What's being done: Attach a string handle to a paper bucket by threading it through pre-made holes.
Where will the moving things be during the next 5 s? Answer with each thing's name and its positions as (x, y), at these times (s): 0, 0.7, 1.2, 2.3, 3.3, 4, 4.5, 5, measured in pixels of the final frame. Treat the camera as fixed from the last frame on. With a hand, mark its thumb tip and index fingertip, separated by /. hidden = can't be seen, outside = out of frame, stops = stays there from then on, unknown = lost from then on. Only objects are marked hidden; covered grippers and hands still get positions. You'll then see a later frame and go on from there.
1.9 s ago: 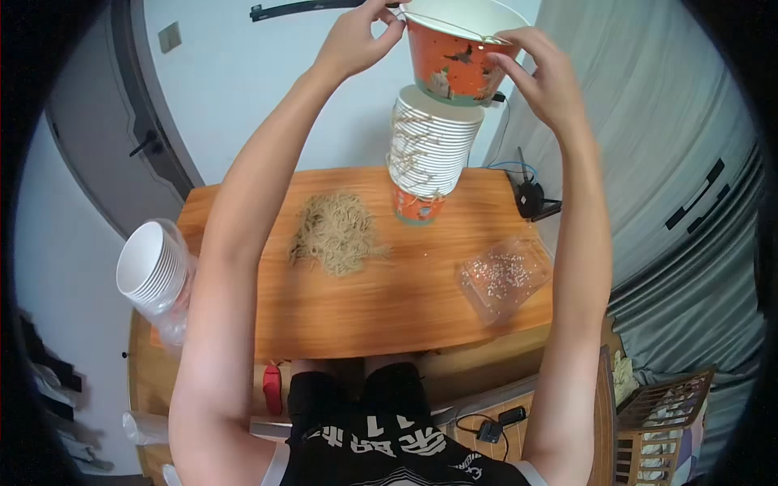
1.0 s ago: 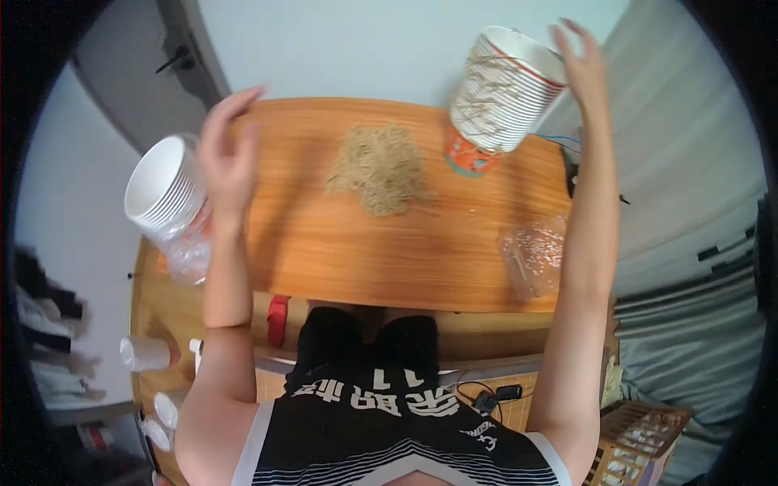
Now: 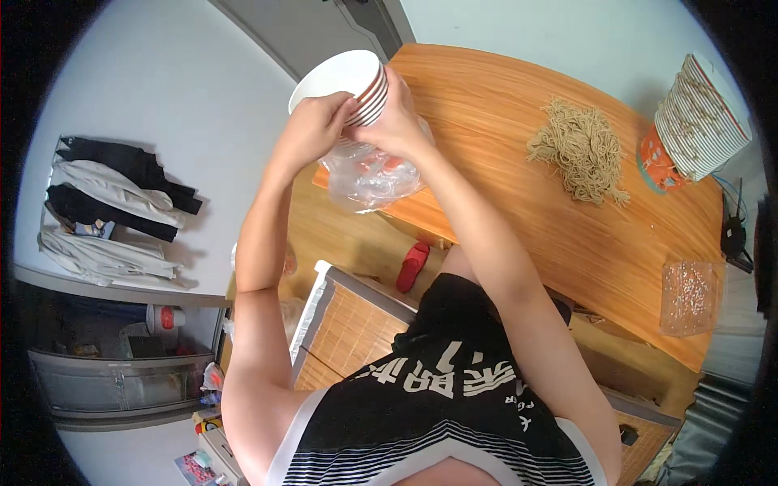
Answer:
orange paper bucket: (338, 85) (464, 153) (593, 245) (611, 318) (538, 325) (528, 354) (533, 361) (546, 369)
left hand: (352, 102)/(351, 109) (329, 163)/(364, 152) (485, 228)/(508, 152) (536, 364)/(548, 218) (551, 247)/(568, 232) (540, 299)/(547, 287) (534, 308)/(534, 295) (555, 308)/(562, 298)
right hand: (344, 130)/(386, 63) (477, 270)/(555, 107) (636, 287)/(610, 227) (578, 365)/(582, 337) (560, 361)/(541, 328) (567, 368)/(517, 332) (588, 364)/(528, 318) (588, 376)/(537, 324)

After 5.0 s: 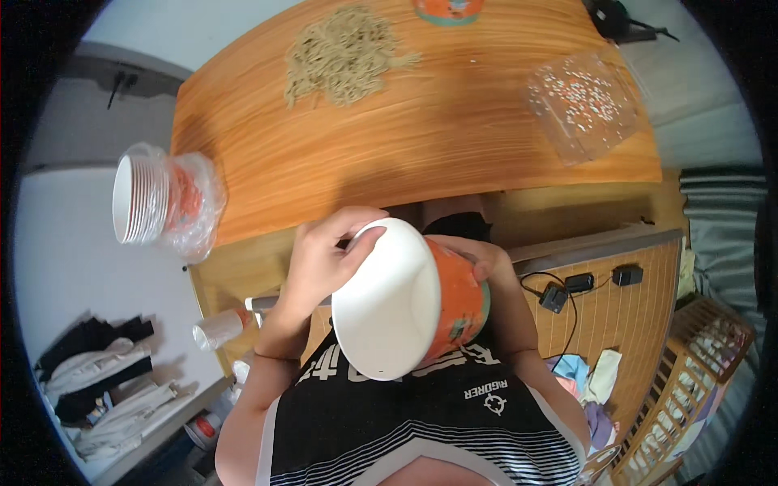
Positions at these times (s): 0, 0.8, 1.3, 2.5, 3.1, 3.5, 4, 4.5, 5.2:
orange paper bucket: (407, 299) (459, 289) (461, 231) (291, 144) stops
left hand: (378, 230)/(379, 215) (532, 94)/(530, 85) (334, 194)/(388, 172) (269, 259)/(258, 247) (227, 235)/(229, 222) (243, 247)/(250, 240) (229, 238)/(236, 231) (162, 303)/(153, 264) (343, 310)/(335, 303)
right hand: (481, 273)/(402, 246) (542, 299)/(464, 238) (507, 274)/(464, 195) (419, 64)/(430, 67) outside (451, 71)/(463, 69) outside unknown

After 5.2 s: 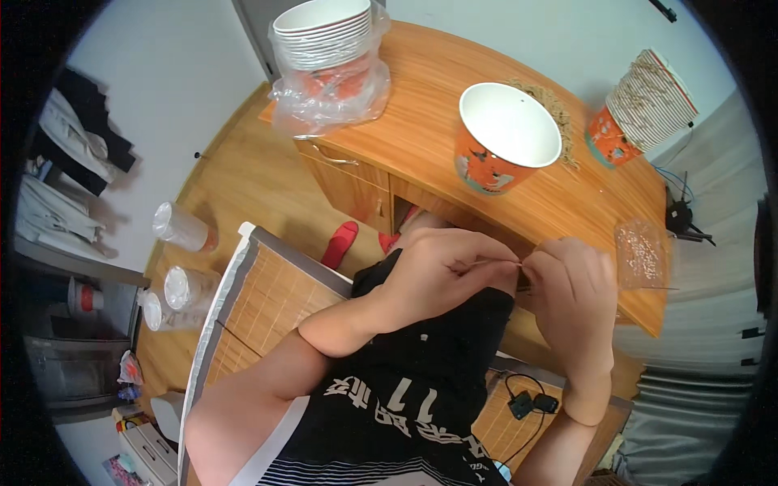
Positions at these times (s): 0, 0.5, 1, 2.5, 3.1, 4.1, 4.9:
piece of twine: (515, 262) (514, 232) (490, 216) (511, 250) (475, 172) (483, 162) (467, 164)
left hand: (507, 268)/(506, 258) (500, 235)/(500, 224) (492, 220)/(492, 215) (493, 252)/(498, 244) (480, 172)/(471, 170) (491, 177)/(478, 167) (456, 153)/(456, 145)
right hand: (533, 278)/(533, 261) (533, 228)/(529, 230) (508, 225)/(512, 213) (516, 224)/(516, 242) (511, 172)/(512, 161) (504, 140)/(507, 139) (457, 208)/(482, 192)

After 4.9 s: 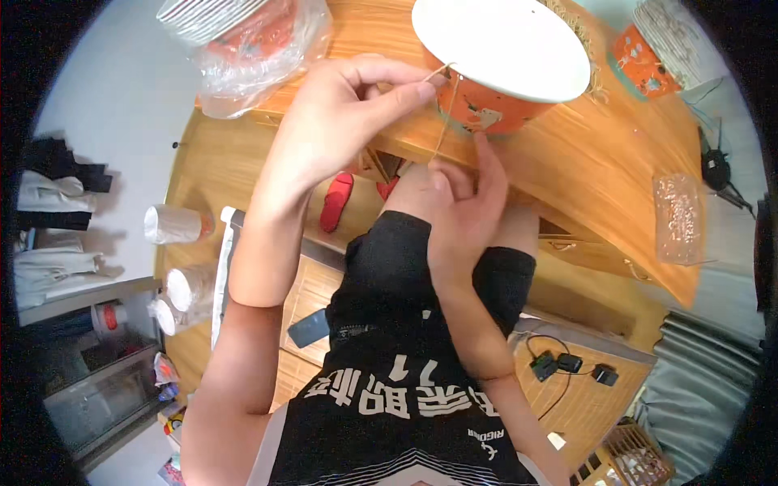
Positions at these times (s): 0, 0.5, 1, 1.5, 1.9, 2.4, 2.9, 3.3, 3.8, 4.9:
orange paper bucket: (498, 61) (498, 61) (498, 61) (498, 61) (498, 61) (498, 61) (498, 61) (498, 61) (498, 61) (469, 53)
piece of twine: (451, 103) (449, 107) (460, 104) (459, 108) (458, 101) (465, 98) (464, 100) (477, 96) (465, 92) (503, 96)
left hand: (428, 90)/(430, 78) (438, 106)/(437, 109) (455, 117)/(456, 105) (452, 123)/(456, 110) (454, 126)/(456, 107) (450, 129)/(458, 108) (454, 107)/(450, 98) (463, 104)/(455, 95) (458, 114)/(449, 98) (428, 89)/(424, 66)
right hand: (444, 171)/(480, 141) (430, 148)/(416, 140) (469, 131)/(471, 118) (474, 121)/(467, 102) (477, 116)/(471, 102) (477, 121)/(470, 102) (475, 106)/(480, 96) (488, 98)/(495, 95) (482, 103)/(492, 82) (523, 99)/(519, 103)

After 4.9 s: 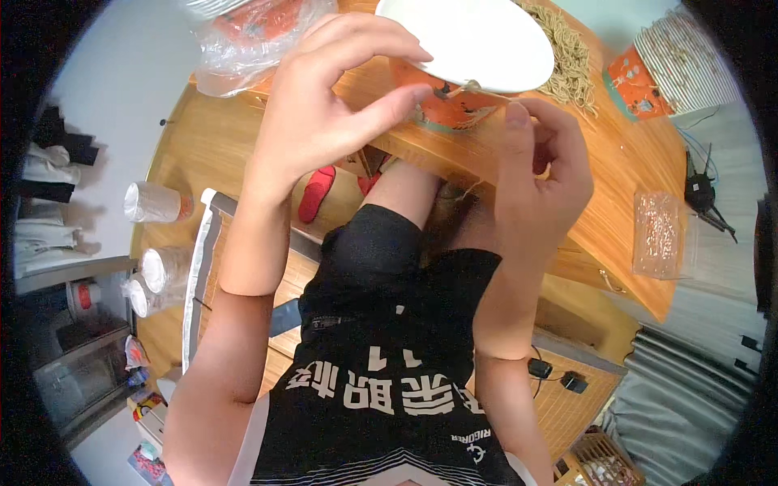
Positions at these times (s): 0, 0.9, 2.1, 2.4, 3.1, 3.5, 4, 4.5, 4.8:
orange paper bucket: (468, 55) (471, 55) (464, 62) (464, 65) (476, 64) (491, 77) stops
piece of twine: (496, 98) (498, 71) (494, 67) (493, 68) (506, 72) (508, 70) (496, 131) (455, 114) (448, 145)
left hand: (425, 84)/(425, 61) (458, 100)/(460, 89) (445, 135)/(448, 121) (462, 115)/(462, 77) (468, 107)/(472, 85) (454, 103)/(460, 101) (446, 105)/(452, 100) (428, 116)/(438, 100) (431, 103)/(437, 91)
right hand: (516, 103)/(511, 106) (511, 54)/(522, 56) (515, 40)/(506, 39) (520, 39)/(505, 39) (537, 53)/(525, 49) (532, 53)/(534, 41) (468, 121)/(483, 106) (464, 117)/(473, 108) (465, 116)/(471, 110)

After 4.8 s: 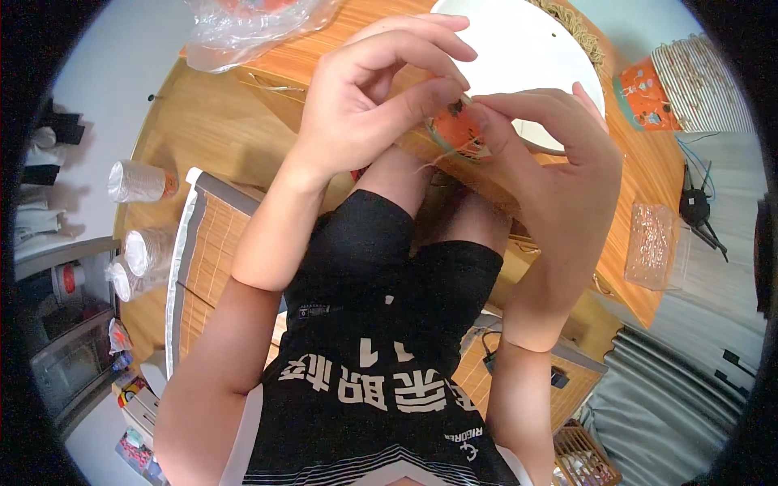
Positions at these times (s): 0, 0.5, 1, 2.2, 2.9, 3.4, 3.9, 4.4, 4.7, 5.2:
orange paper bucket: (513, 75) (513, 75) (513, 75) (513, 75) (510, 75) (537, 92) (548, 197) (612, 215) (594, 166) (571, 135)
piece of twine: (464, 143) (462, 138) (475, 134) (485, 115) (470, 128) (451, 141) (674, 207) (643, 186) (579, 147) (535, 82)
left hand: (449, 96)/(459, 85) (463, 112)/(477, 89) (460, 108)/(472, 94) (467, 118)/(475, 107) (360, 95)/(354, 62) (411, 218)/(398, 217) unknown
right hand: (485, 114)/(491, 108) (493, 127)/(507, 113) (505, 106)/(512, 107) (507, 92)/(518, 96) (585, 145)/(585, 108) (504, 149)/(502, 121) (595, 244)/(587, 250) (665, 275)/(690, 251) (560, 223)/(572, 202) (554, 194)/(562, 186)

